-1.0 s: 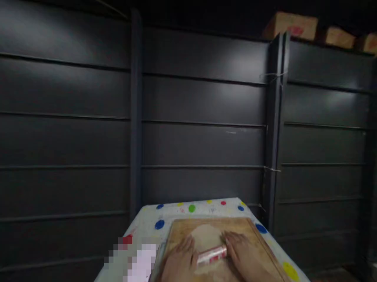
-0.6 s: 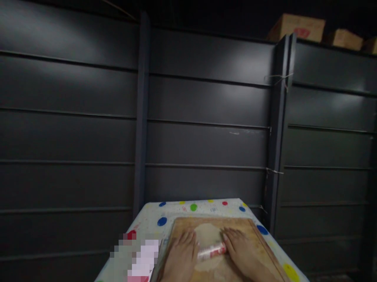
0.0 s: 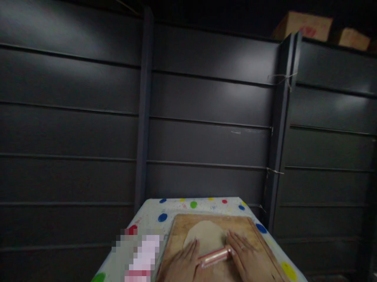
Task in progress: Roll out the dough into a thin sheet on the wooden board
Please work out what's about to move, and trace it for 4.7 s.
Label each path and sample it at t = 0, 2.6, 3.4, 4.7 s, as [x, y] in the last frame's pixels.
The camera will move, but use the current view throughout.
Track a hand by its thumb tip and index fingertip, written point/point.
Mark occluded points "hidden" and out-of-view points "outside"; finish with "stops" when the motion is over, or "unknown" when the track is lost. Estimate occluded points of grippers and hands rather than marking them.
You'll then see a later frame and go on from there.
wooden rolling pin with red and white label: [214, 257] [246, 219] [245, 217] [212, 249]
flat sheet of pale dough: [206, 244] [205, 244] [211, 242] [206, 253]
left hand: [196, 269]/[199, 248] [189, 243]/[192, 230] [207, 222]/[209, 214] [196, 234]/[199, 222]
right hand: [232, 256]/[226, 241] [256, 239]/[252, 229] [259, 239]/[255, 233] [237, 255]/[230, 246]

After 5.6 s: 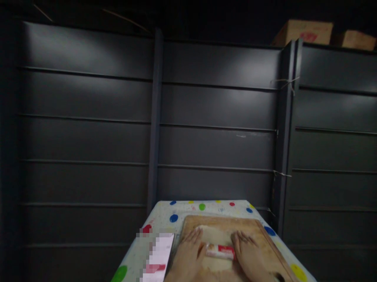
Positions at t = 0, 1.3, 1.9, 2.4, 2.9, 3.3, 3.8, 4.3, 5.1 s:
wooden rolling pin with red and white label: [219, 251] [220, 255] [218, 251] [221, 263] [217, 245] [217, 243] stops
left hand: [205, 248]/[203, 234] [209, 239]/[208, 224] [205, 231]/[203, 215] [205, 254]/[209, 235] [202, 223]/[201, 213] [200, 220]/[199, 211] [199, 222]/[198, 220] stops
right hand: [242, 250]/[234, 239] [239, 250]/[231, 238] [236, 242]/[229, 235] [236, 259]/[229, 248] [226, 231]/[220, 223] [224, 226]/[220, 222] [224, 224]/[222, 225] stops

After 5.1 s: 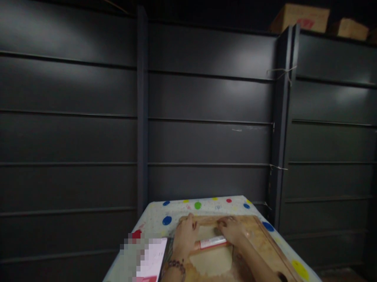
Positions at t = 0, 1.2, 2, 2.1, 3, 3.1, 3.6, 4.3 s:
wooden rolling pin with red and white label: [212, 243] [210, 237] [207, 238] [207, 238] [207, 240] [207, 240] [210, 238] [209, 236]
left hand: [194, 223]/[194, 221] [199, 217]/[195, 213] [198, 222]/[195, 221] [201, 216]/[196, 217] [197, 220]/[198, 224] [196, 220]/[198, 224] [202, 223]/[202, 227] [193, 218]/[193, 220]
right hand: [221, 224]/[218, 224] [220, 215]/[222, 215] [219, 212]/[220, 211] [220, 213]/[220, 213] [221, 214]/[221, 216] [221, 214]/[221, 216] [221, 214]/[224, 209] [221, 205]/[218, 205]

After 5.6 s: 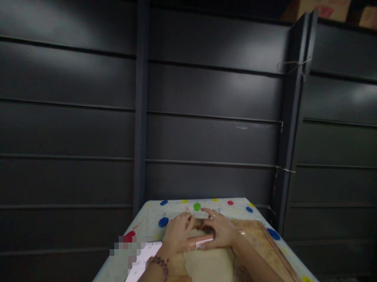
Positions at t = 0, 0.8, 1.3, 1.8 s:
left hand: [191, 222]/[193, 223] [193, 243]/[200, 234] [192, 237]/[199, 232] [189, 250]/[199, 232]
right hand: [201, 253]/[200, 229] [205, 215]/[203, 212] [206, 213]/[203, 212] [207, 219]/[206, 215]

